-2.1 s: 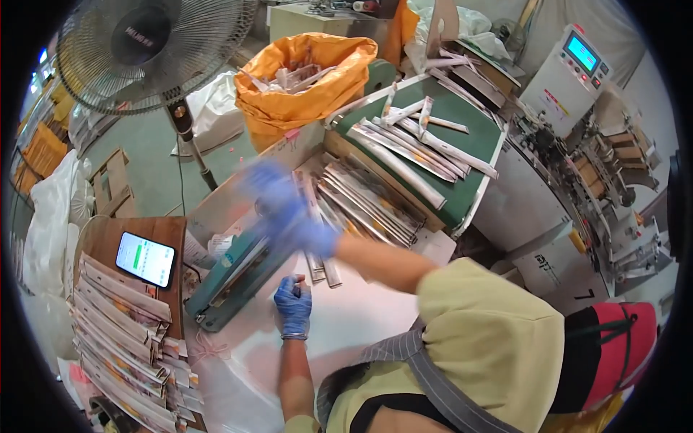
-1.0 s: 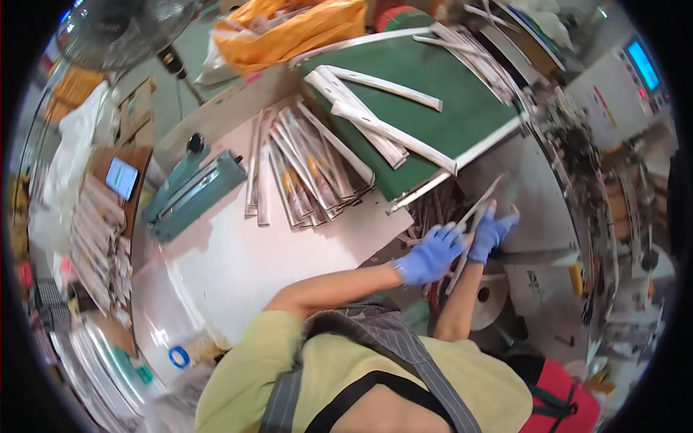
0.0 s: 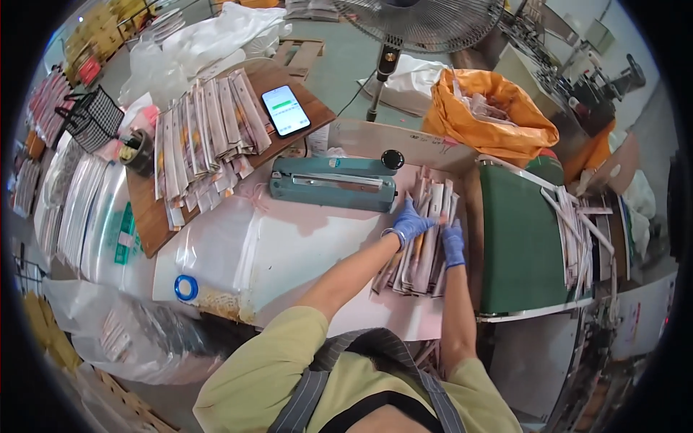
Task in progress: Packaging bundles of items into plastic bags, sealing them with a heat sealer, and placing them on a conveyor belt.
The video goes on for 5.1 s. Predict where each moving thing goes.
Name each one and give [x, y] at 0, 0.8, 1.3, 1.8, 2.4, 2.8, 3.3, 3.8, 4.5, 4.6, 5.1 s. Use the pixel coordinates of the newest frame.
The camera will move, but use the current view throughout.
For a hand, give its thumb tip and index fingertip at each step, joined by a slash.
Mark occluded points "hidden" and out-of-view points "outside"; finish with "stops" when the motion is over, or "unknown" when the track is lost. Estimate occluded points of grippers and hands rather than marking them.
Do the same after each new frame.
bundle of long white paper packets: [422, 238] [386, 257] [326, 325] [316, 330] [335, 329] [315, 338] [347, 295] [340, 316] [341, 272] [327, 270] [364, 260]
clear plastic bag: hidden hidden [210, 251] [217, 254] [229, 249] [262, 277] [342, 277] [338, 315] [341, 269] [328, 267] [362, 248]
teal heat sealer: [334, 182] [334, 182] [334, 182] [334, 182] [334, 182] [334, 182] [334, 182] [334, 182] [334, 182] [334, 182] [315, 175]
left hand: [445, 221]/[405, 193] [374, 297]/[380, 216] [254, 273]/[251, 266] [276, 259]/[273, 264] [252, 273]/[247, 254] [280, 312]/[285, 298] [328, 320]/[346, 308] [315, 362]/[330, 356] [321, 240]/[321, 222] [345, 281]/[334, 227] [352, 210]/[356, 208]
right hand: [447, 211]/[446, 213] [382, 297]/[401, 222] [309, 270]/[298, 266] [283, 271]/[282, 273] [322, 269]/[317, 273] [293, 278]/[289, 263] [354, 306]/[367, 284] [354, 362]/[360, 340] [374, 247]/[381, 242] [355, 244]/[361, 240] [369, 133]/[374, 126]

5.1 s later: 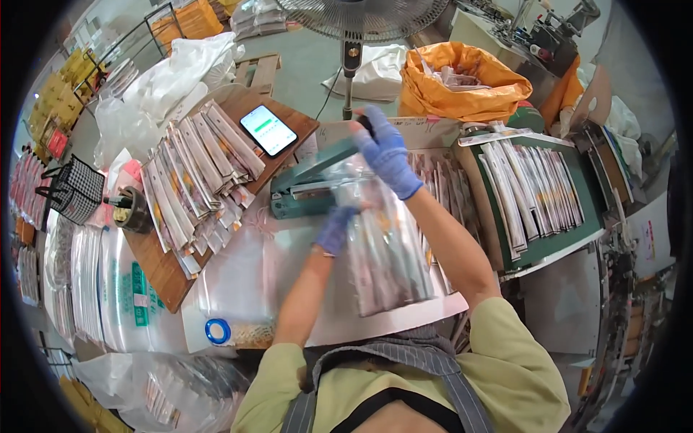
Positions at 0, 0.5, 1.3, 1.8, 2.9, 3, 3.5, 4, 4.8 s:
bundle of long white paper packets: [386, 251] [337, 256] [323, 259] stops
bundle of long white paper packets: [533, 193] [533, 193] [497, 185] [455, 216] [461, 254] [444, 262] [356, 363] [344, 356] [385, 369]
clear plastic bag: [381, 240] [336, 251] [323, 255] stops
clear plastic bag: hidden hidden hidden hidden hidden [268, 298] [242, 277] [257, 281] [255, 276]
teal heat sealer: [319, 182] [336, 186] stops
left hand: [363, 206]/[365, 204] [320, 245]/[314, 236] [458, 142]/[445, 135] [439, 199]/[417, 198] [445, 275]/[427, 206] [433, 271]/[425, 222] [251, 287]/[244, 285] [276, 280]/[277, 272] [278, 279]/[279, 250]
right hand: [364, 129]/[366, 122] [394, 154]/[390, 149] [509, 177]/[514, 169] [439, 192]/[436, 193] [437, 286]/[460, 220] [423, 277]/[432, 222] [329, 282]/[324, 282] [309, 283]/[309, 288] [304, 298]/[301, 293]

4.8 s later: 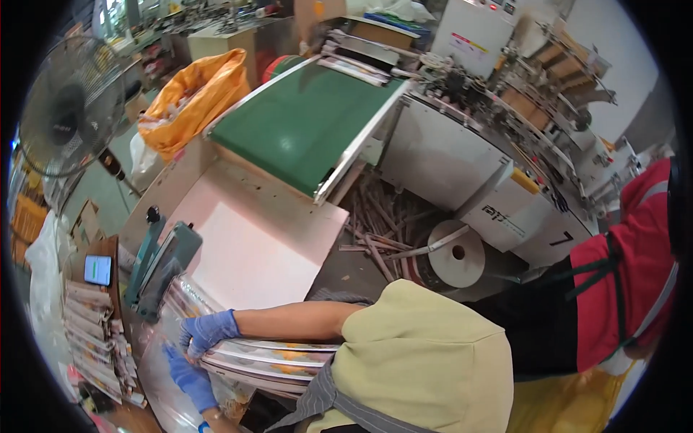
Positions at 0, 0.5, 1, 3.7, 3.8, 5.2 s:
bundle of long white paper packets: [269, 363] [297, 326] [283, 311] [275, 309] [267, 311] [212, 311]
clear plastic bag: [179, 373] [218, 287] [251, 307] [264, 316] [249, 323] [193, 310]
left hand: [192, 363]/[171, 343] [253, 316]/[249, 312] [308, 347]/[309, 340] [309, 348]/[314, 348] [282, 356]/[282, 355] [176, 296]/[184, 298]
right hand: [198, 359]/[195, 358] [241, 295]/[226, 266] [315, 318]/[315, 316] [325, 314]/[324, 314] [313, 295]/[313, 292] [167, 211]/[166, 212]

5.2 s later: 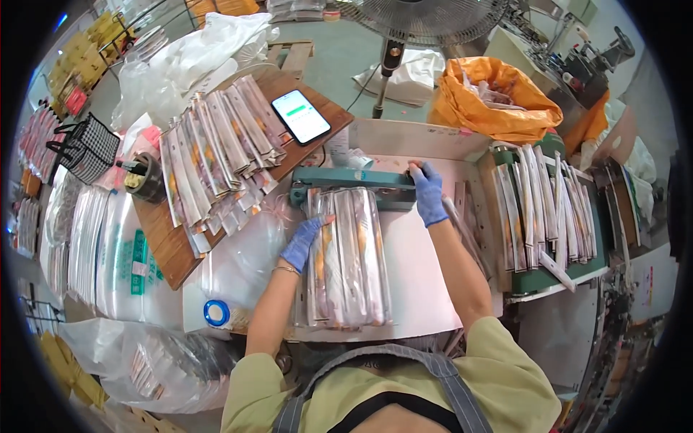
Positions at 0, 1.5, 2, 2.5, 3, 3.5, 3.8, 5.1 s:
bundle of long white paper packets: [345, 258] hidden hidden hidden hidden [127, 378] [333, 299] [328, 287]
clear plastic bag: [345, 253] hidden hidden hidden hidden [118, 375] [331, 290] [326, 279]
teal heat sealer: [355, 184] [338, 195] stops
large translucent sack of packs: [146, 368] [190, 384] [172, 402] hidden hidden hidden [157, 375] [157, 375]
left hand: [330, 214]/[333, 221] [126, 405]/[121, 397] [153, 405]/[131, 384] [159, 339]/[145, 319] [139, 406]/[125, 398] [199, 408]/[160, 391] [322, 342]/[290, 292] [328, 318]/[295, 286]

